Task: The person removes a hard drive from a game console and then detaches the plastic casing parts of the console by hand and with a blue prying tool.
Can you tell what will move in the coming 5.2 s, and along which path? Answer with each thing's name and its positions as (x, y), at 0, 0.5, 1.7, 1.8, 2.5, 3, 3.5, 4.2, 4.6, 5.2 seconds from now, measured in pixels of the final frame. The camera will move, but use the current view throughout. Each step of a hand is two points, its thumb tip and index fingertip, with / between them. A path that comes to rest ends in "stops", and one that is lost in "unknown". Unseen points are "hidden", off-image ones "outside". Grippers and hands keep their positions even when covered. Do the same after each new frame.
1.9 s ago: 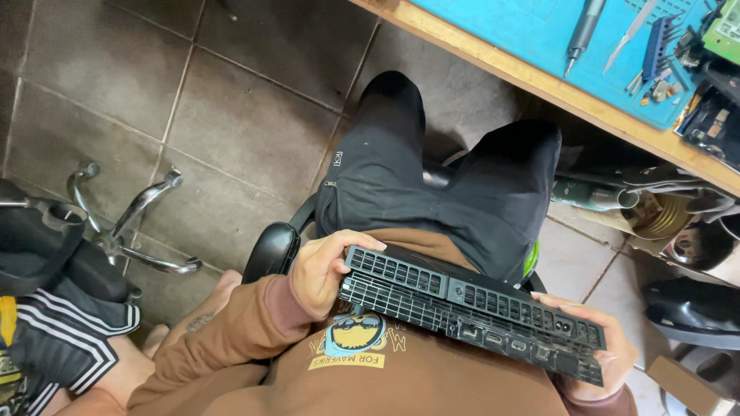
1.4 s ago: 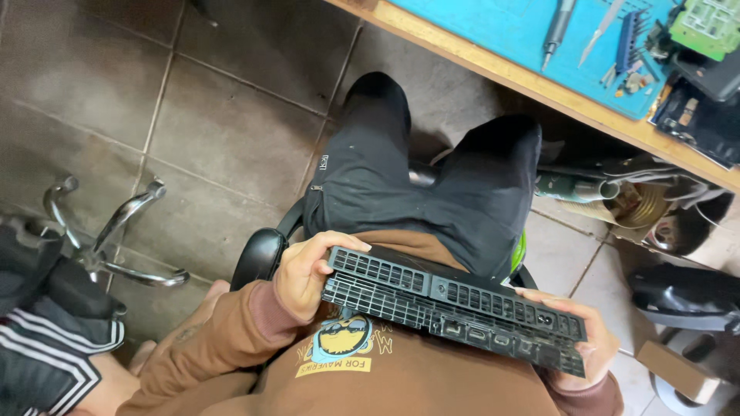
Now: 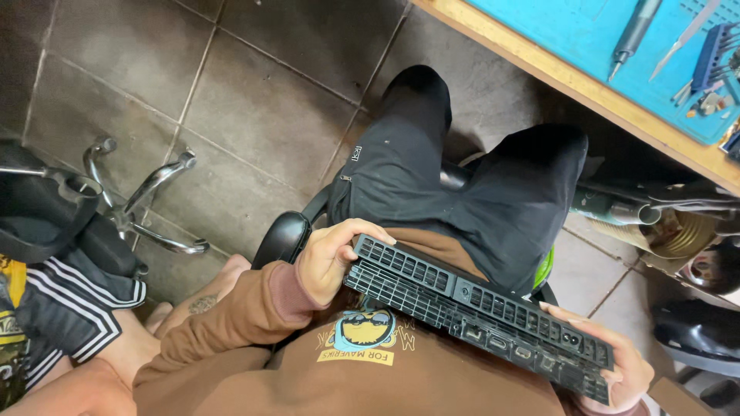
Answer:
black game console: (476, 318) (479, 313) (443, 297) (441, 298) (468, 297) (486, 285) (486, 289) (491, 292) (478, 289) (459, 270)
left hand: (343, 251)/(385, 239) (349, 244)/(388, 235) (313, 243)/(341, 230) (309, 246)/(340, 232) (377, 267)/(385, 237) (508, 318)/(504, 278) (518, 355)/(509, 293) (519, 358)/(515, 300) (503, 352)/(507, 298) (485, 358)/(501, 302)
right hand: (612, 375)/(578, 325) (614, 370)/(581, 323) (627, 354)/(564, 306) (628, 354)/(565, 307) (625, 346)/(568, 303) (631, 338)/(572, 293) (592, 332)/(579, 289) (539, 316)/(515, 268) (521, 305)/(503, 259) (457, 258)/(436, 219)

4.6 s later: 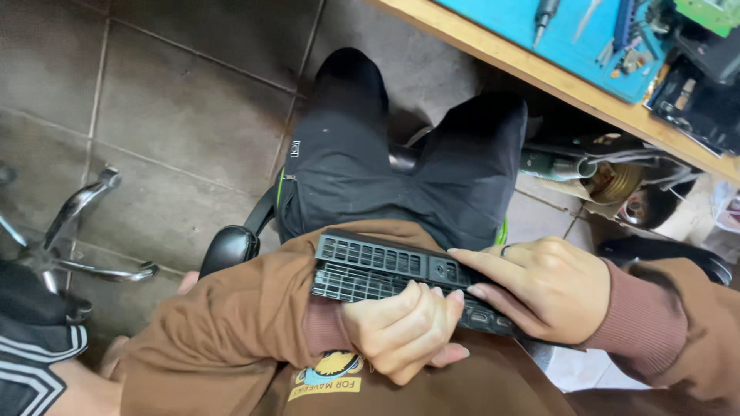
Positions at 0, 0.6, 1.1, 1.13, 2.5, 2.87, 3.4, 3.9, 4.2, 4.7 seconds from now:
black game console: (434, 287) (411, 271) (394, 256) (394, 255) (429, 275) (449, 237) (451, 240) (453, 229) (450, 221) (465, 221)
left hand: (463, 356)/(461, 295) (446, 364)/(456, 301) (431, 360)/(449, 288) (430, 360)/(448, 289) (431, 364)/(451, 293) (480, 306)/(469, 246) (482, 296)/(459, 248) (484, 280)/(461, 233) (478, 272)/(458, 227) (483, 249)/(465, 204)
right hand: (478, 293)/(455, 248) (408, 257)/(382, 218) (398, 240)/(375, 207) (397, 240)/(374, 207) (355, 237)/(336, 196) (565, 240)/(536, 217) (567, 235)/(532, 216) (568, 222)/(529, 207) (562, 219)/(517, 207) (654, 155)/(639, 149)

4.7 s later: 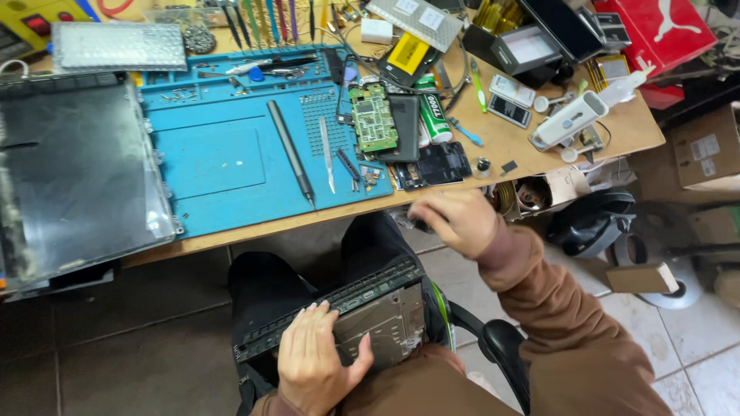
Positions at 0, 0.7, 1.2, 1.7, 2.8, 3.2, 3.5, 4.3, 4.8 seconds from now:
black game console: (341, 324) (318, 322) (311, 323) (317, 320) (322, 318) (323, 324) stops
left hand: (366, 333)/(334, 313) (349, 322)/(319, 304) (348, 331)/(321, 310) (350, 331)/(320, 311) (351, 330)/(324, 309) (353, 331)/(324, 311) stops
right hand: (417, 209)/(410, 210) (251, 78)/(275, 72) (329, 76)/(336, 81) (339, 94)/(343, 55) (340, 80)/(360, 65) (337, 78)/(357, 64) (334, 81)/(357, 63) (344, 85)/(358, 71) (359, 64)/(371, 67)

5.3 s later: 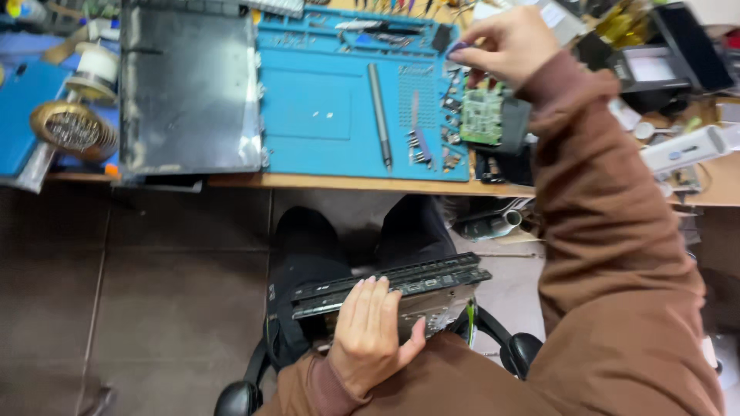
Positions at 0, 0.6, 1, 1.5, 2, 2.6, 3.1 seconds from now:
black game console: (391, 300) (346, 316) (361, 313) (356, 315) (341, 317) (354, 313) (345, 319)
small blue prying pick: (459, 47) (330, 293) (328, 303) (328, 304) (322, 308) (322, 302) (320, 317)
left hand: (423, 317)/(396, 291) (413, 317)/(415, 304) (429, 324)/(442, 312) (432, 326)/(443, 310) (414, 320)/(416, 310) (431, 325)/(440, 313) (422, 328)/(425, 321)
right hand: (457, 54)/(462, 58) (338, 299)/(342, 292) (336, 311)/(337, 303) (342, 309)/(336, 300) (336, 308)/(318, 303) (342, 315)/(321, 311) (330, 319)/(306, 306)

